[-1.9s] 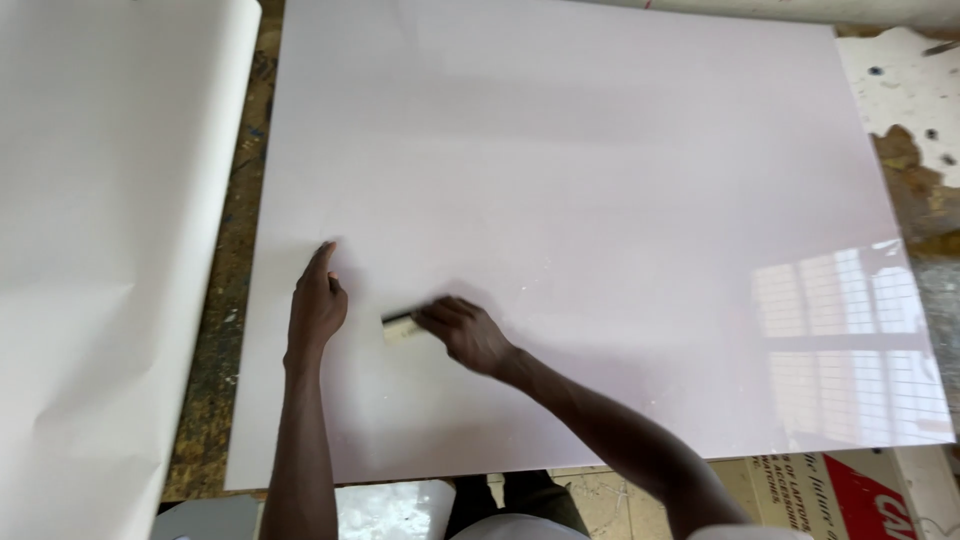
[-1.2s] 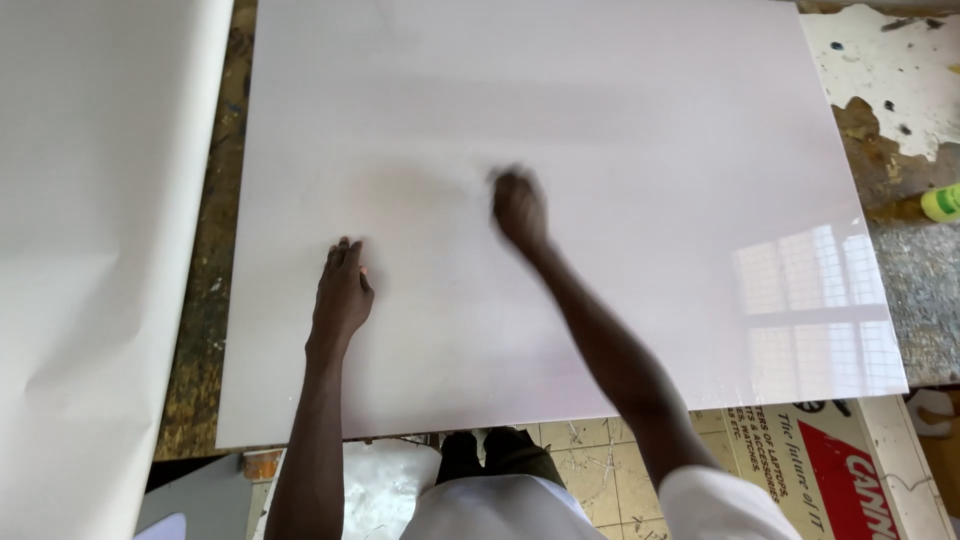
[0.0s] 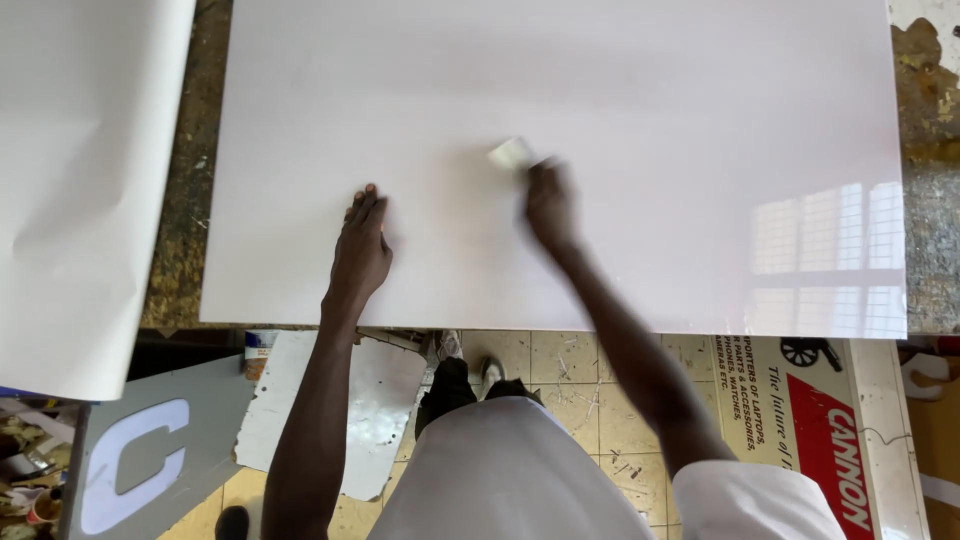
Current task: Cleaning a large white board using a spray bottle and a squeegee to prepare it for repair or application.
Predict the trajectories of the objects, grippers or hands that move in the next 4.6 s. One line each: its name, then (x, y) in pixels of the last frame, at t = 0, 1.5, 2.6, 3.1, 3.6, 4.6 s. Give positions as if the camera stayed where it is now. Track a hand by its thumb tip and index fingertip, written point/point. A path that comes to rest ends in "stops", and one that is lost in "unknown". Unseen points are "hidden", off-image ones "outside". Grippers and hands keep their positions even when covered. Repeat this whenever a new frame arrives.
white squeegee with black edge: (513, 156) (500, 233) (620, 270) (544, 270) (418, 257) (428, 141)
left hand: (378, 227)/(385, 198) (393, 262)/(401, 232) (417, 262)/(405, 234) (418, 275)/(392, 242) (363, 266)/(358, 238) (230, 276)/(242, 250)
right hand: (546, 186)/(539, 177) (518, 251)/(509, 236) (636, 295)/(630, 279) (573, 303)/(563, 281) (455, 283)/(448, 260) (446, 166)/(437, 160)

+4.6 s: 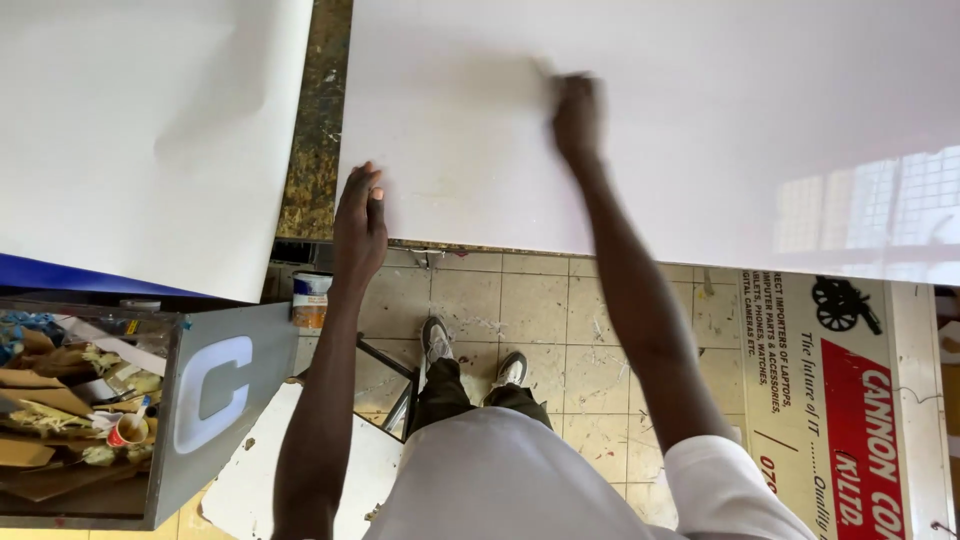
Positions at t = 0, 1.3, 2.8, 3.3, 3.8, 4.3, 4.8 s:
white squeegee with black edge: (546, 75) (444, 228) (374, 255) (411, 287) (599, 233) (534, 290) (585, 162)
left hand: (378, 192)/(383, 169) (367, 273)/(387, 258) (344, 272)/(364, 255) (384, 268)/(403, 257) (453, 270)/(472, 265) (502, 261)/(524, 256) (526, 260)/(534, 255)
right hand: (562, 101)/(551, 97) (478, 235)/(463, 225) (416, 236)/(396, 230) (455, 273)/(440, 267) (625, 255)/(609, 240) (574, 302)/(565, 295) (618, 193)/(611, 173)

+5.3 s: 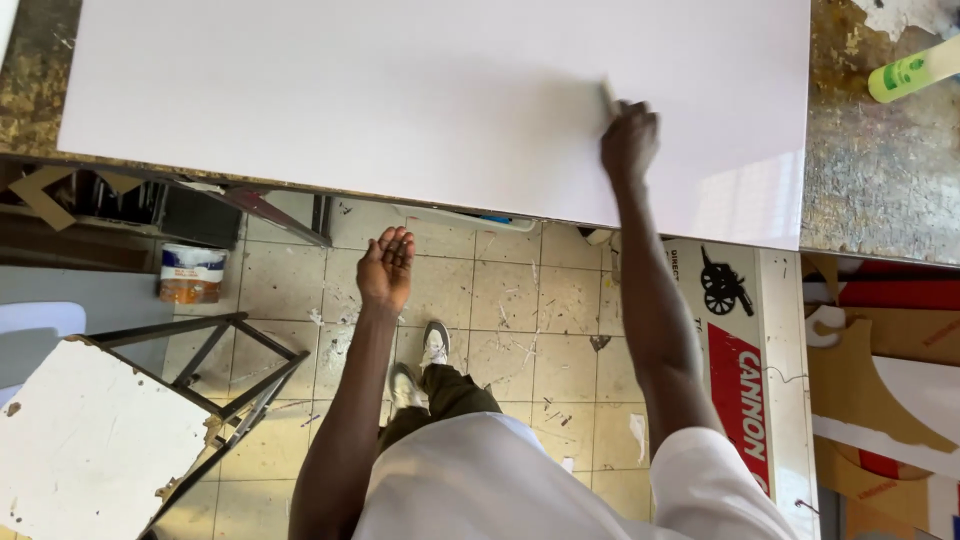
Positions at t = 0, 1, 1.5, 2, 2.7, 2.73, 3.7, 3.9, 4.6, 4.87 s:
white squeegee with black edge: (610, 99) (626, 312) (710, 398) (775, 393) (863, 188) (860, 170) outside outside outside outside
spray bottle with yellow trigger head: (918, 71) (918, 71) (918, 71) (918, 71) (918, 71) (918, 71) (885, 8) outside outside outside
left hand: (373, 239)/(393, 230) (618, 344)/(615, 346) (664, 327)/(669, 333) (725, 380)/(709, 364) (886, 191)/(858, 208) (880, 173)/(858, 187) outside outside outside outside
right hand: (615, 126)/(608, 115) (626, 326)/(619, 331) (717, 402)/(714, 408) (773, 384)/(772, 380) (827, 232)/(810, 230) (840, 218)/(825, 214) outside outside outside outside

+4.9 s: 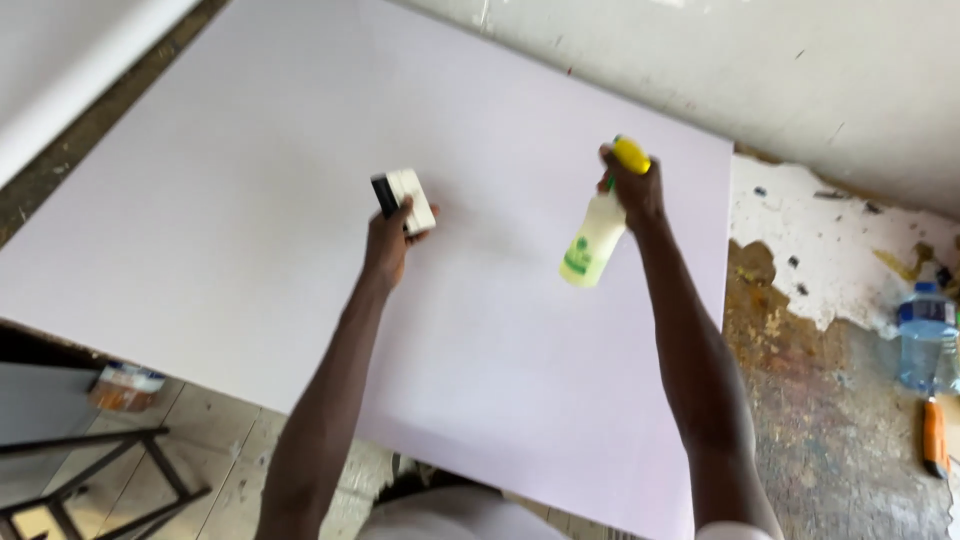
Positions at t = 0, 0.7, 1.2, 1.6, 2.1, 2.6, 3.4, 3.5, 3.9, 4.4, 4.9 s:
white squeegee with black edge: (403, 202) (213, 100) (145, 67) (178, 72) (186, 41) (176, 55) (60, 175) (48, 204) (7, 289) (27, 306) (223, 369)
spray bottle with yellow trigger head: (602, 222) (272, 117) (154, 178) (105, 126) (179, 57) (279, 120) outside outside outside outside outside
left hand: (411, 193)/(419, 198) (213, 91)/(237, 107) (139, 52)/(173, 71) (173, 55)/(199, 73) (183, 27)/(205, 45) (171, 43)/(198, 62) (51, 166)/(88, 174) (39, 196)/(78, 201) outside/(41, 280) (18, 300)/(58, 297) (223, 372)/(251, 369)
right hand: (600, 152)/(602, 175) (330, 84)/(342, 110) (272, 145)/(283, 166) (201, 108)/(213, 113) (256, 15)/(268, 49) (376, 82)/(385, 110) (165, 289)/(175, 297) (208, 327)/(212, 337) (116, 424)/(124, 424) (147, 455)/(151, 465) outside

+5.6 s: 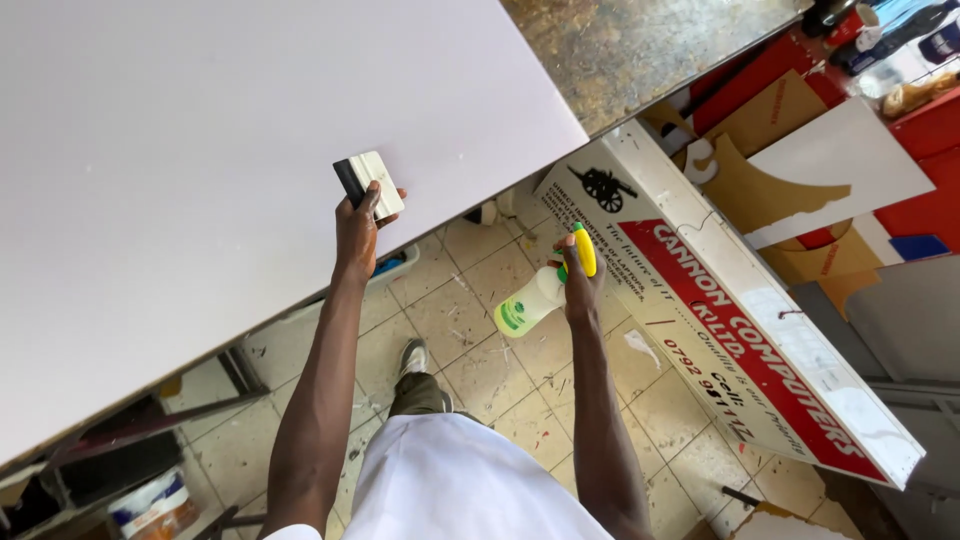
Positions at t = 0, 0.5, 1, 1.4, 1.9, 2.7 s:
white squeegee with black edge: (369, 186) (415, 34) outside outside outside outside
spray bottle with yellow trigger head: (542, 293) (613, 150) (613, 7) outside outside outside
left hand: (376, 177)/(385, 176) (424, 30)/(430, 38) outside outside outside outside
right hand: (562, 231)/(554, 252) (592, 101)/(599, 123) outside outside outside outside

